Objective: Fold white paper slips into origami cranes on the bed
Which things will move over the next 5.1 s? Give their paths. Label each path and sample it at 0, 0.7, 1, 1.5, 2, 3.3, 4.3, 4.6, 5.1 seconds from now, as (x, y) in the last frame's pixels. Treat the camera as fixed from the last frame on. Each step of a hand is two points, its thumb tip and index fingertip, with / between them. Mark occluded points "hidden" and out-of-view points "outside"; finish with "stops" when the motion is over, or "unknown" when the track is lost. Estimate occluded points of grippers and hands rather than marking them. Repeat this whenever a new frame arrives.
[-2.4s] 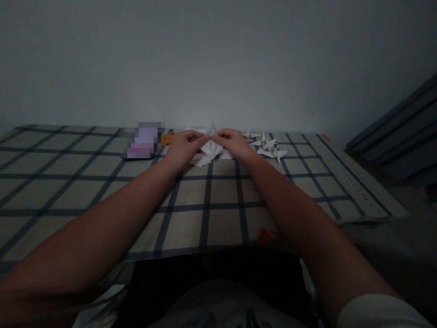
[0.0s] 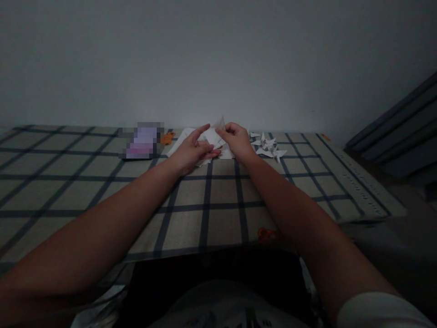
partly folded white paper slip: (218, 135) (210, 143) (209, 142) (208, 141) (208, 142) (205, 138) (199, 136) stops
left hand: (214, 147)/(209, 127) (208, 138)/(205, 133) (210, 140)/(205, 127) (209, 141)/(202, 124) (207, 137)/(202, 125) (211, 136)/(207, 140) (201, 125)/(197, 134) (197, 121)/(188, 134) (185, 118)/(186, 129)
right hand: (215, 128)/(223, 135) (210, 137)/(211, 135) (211, 138)/(211, 130) (209, 139)/(215, 143) (211, 137)/(216, 142) (205, 141)/(211, 147) (202, 146)/(210, 149) (208, 141)/(215, 145) (212, 141)/(220, 143)

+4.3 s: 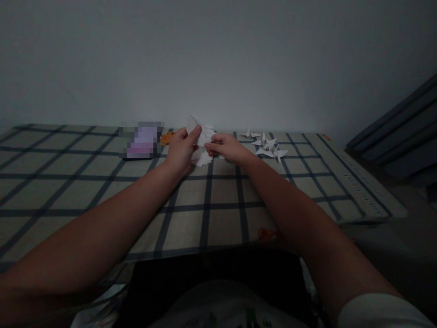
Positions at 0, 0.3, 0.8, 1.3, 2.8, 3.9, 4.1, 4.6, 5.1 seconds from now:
partly folded white paper slip: (199, 136) (200, 136) (201, 136) (206, 129) (204, 133) (206, 146) (206, 144) (211, 146) (212, 148)
left hand: (202, 125)/(197, 134) (197, 121)/(189, 134) (186, 117)/(187, 129) (183, 115)/(186, 130) (186, 118)/(201, 126) (199, 133)/(209, 134) (200, 132)/(209, 133) (206, 135)/(207, 130) (213, 143)/(214, 138)
right hand: (203, 145)/(210, 149) (209, 140)/(216, 145) (212, 141)/(220, 143) (222, 123)/(224, 129) (211, 137)/(212, 136) (211, 148)/(200, 142) (210, 150)/(200, 145) (210, 141)/(209, 143) (210, 139)/(220, 147)

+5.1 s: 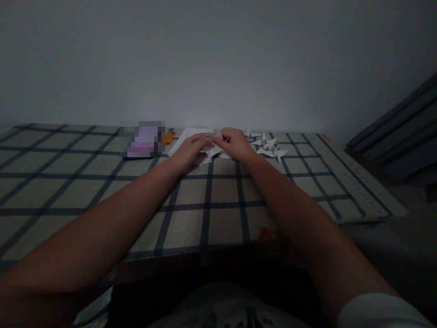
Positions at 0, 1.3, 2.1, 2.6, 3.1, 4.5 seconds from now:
partly folded white paper slip: (212, 148) (207, 138) (210, 144) (208, 142) (209, 142) (208, 146)
left hand: (213, 142)/(215, 138) (209, 135)/(208, 141) (212, 138)/(210, 142) (211, 142)/(207, 132) (210, 141)/(207, 131) (212, 137)/(210, 138)
right hand: (211, 138)/(221, 147) (214, 134)/(211, 135) (208, 140)/(215, 142) stops

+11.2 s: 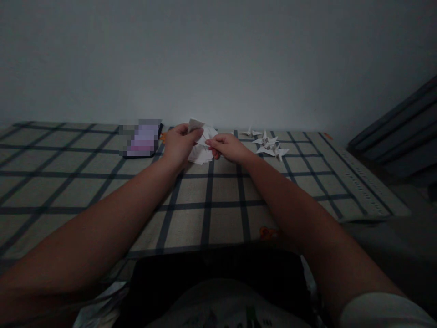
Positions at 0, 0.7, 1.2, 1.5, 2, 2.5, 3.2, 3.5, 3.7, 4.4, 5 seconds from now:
partly folded white paper slip: (202, 134) (210, 132) (212, 128) (213, 130) (211, 138) (213, 130) (213, 131) (213, 134) (212, 135) (213, 143) (214, 145)
left hand: (203, 132)/(201, 131) (207, 127)/(210, 132) (209, 126)/(211, 131) (210, 127)/(212, 131) (214, 135)/(208, 135) (209, 125)/(213, 132) (213, 132)/(212, 132) (212, 132)/(211, 133) (212, 132)/(211, 133) (214, 139)/(210, 143) (214, 138)/(213, 142)
right hand: (204, 142)/(212, 152) (213, 130)/(219, 134) (214, 125)/(221, 130) (213, 125)/(220, 131) (208, 130)/(217, 134) (214, 124)/(221, 130) (212, 124)/(220, 130) (211, 126)/(219, 131) (211, 125)/(219, 131) (210, 132)/(216, 137) (210, 129)/(217, 137)

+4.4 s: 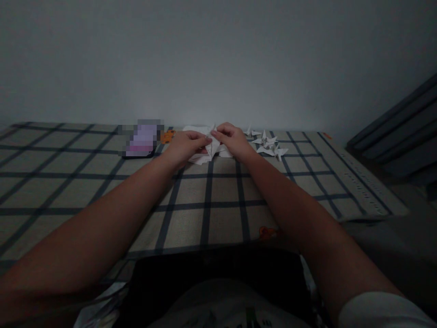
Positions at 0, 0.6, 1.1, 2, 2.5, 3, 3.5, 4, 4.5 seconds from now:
partly folded white paper slip: (212, 143) (213, 145) (213, 146) (210, 137) (212, 131) (214, 128) (215, 126) (217, 125) (217, 130)
left hand: (213, 139)/(209, 143) (214, 138)/(212, 142) (214, 140)/(212, 144) (209, 135)/(207, 126) (212, 140)/(206, 122) (214, 138)/(209, 123) (216, 138)/(211, 128) (218, 142)/(217, 144) (216, 139)/(214, 135)
right hand: (209, 132)/(215, 137) (210, 130)/(216, 137) (210, 127)/(217, 138) (207, 133)/(212, 136) (209, 127)/(215, 132) (212, 123)/(215, 128) (213, 123)/(215, 126) (215, 121)/(217, 126) (213, 126)/(215, 130)

